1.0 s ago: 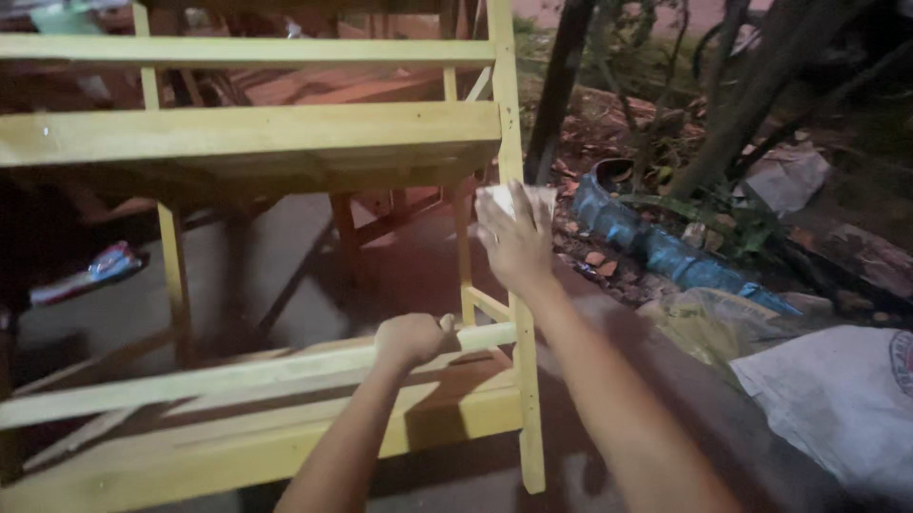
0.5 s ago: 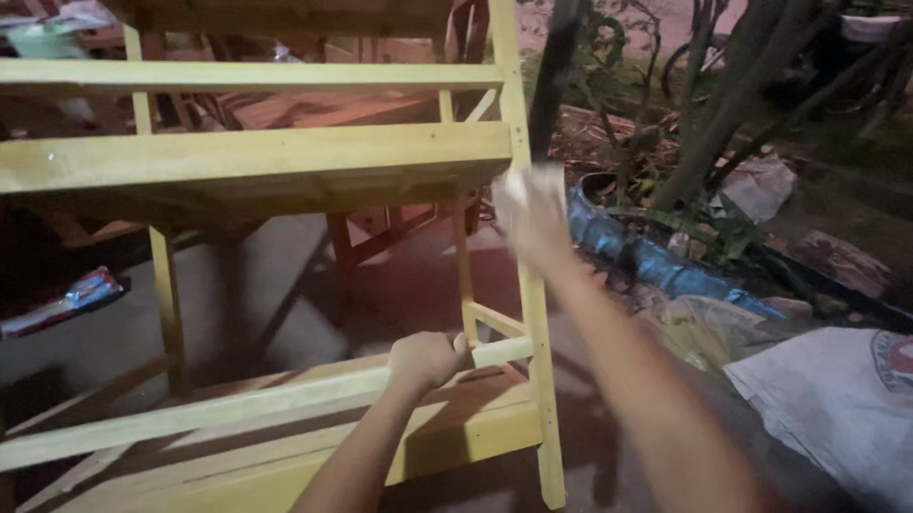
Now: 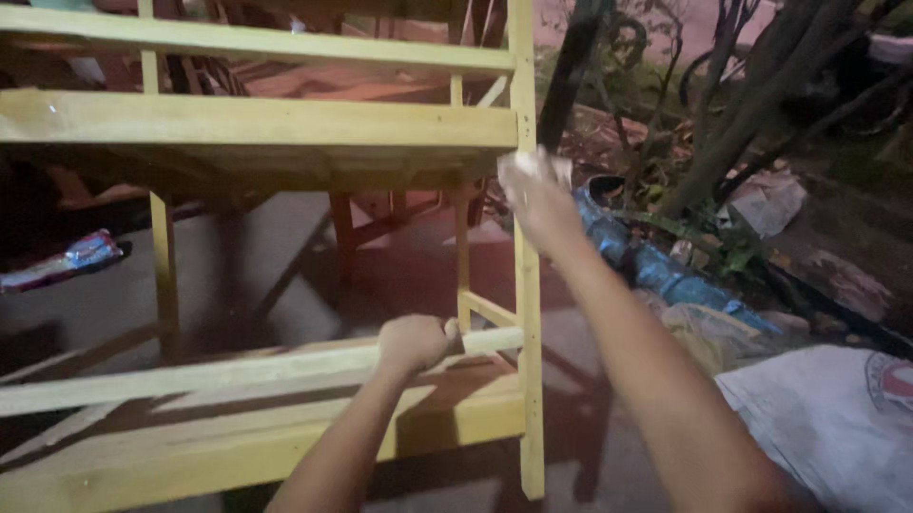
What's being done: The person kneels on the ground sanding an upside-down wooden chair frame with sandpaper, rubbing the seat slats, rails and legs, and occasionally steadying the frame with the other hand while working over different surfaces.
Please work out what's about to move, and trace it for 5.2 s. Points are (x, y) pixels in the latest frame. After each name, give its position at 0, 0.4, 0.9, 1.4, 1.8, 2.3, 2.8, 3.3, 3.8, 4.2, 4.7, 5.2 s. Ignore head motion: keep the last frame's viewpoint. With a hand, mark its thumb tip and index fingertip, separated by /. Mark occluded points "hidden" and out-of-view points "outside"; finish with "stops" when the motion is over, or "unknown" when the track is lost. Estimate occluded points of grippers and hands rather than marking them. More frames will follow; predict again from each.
sheet of sandpaper: (535, 171) (526, 246) (524, 275) (529, 315) (529, 277) (527, 216) (513, 208) (501, 202) (499, 229) (497, 214) (501, 236) (506, 262)
left hand: (455, 324)/(440, 344) (455, 318)/(439, 343) (458, 316)/(440, 345) (459, 319)/(442, 345) (457, 321)/(440, 346) (457, 321)/(440, 346) (456, 319)/(438, 346) (453, 319)/(435, 345) (452, 320)/(434, 347) (451, 322)/(432, 348) (452, 320)/(435, 339) (465, 256)/(464, 237)
right hand: (510, 204)/(506, 179) (508, 260)/(505, 233) (516, 287)/(512, 263) (528, 308)/(533, 277) (527, 277)/(532, 245) (523, 225)/(529, 193) (527, 134)/(529, 111) (539, 186)/(525, 179) (539, 208)/(532, 196) (526, 201)/(526, 180) (522, 209)/(535, 174) (527, 274)/(542, 251)

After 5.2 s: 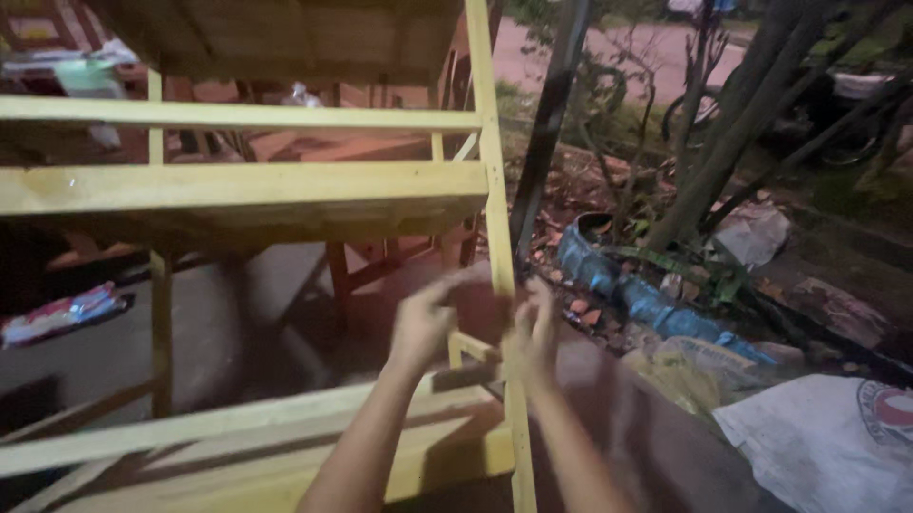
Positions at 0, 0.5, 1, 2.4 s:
sheet of sandpaper: (486, 305) (497, 275) (493, 273) (494, 308)
left hand: (447, 301)/(447, 283) (482, 230)/(485, 234) (485, 240)/(489, 249) (488, 275)/(486, 262)
right hand: (507, 316)/(521, 293) (508, 343)/(517, 310) (504, 343)/(517, 308) (512, 345)/(514, 314)

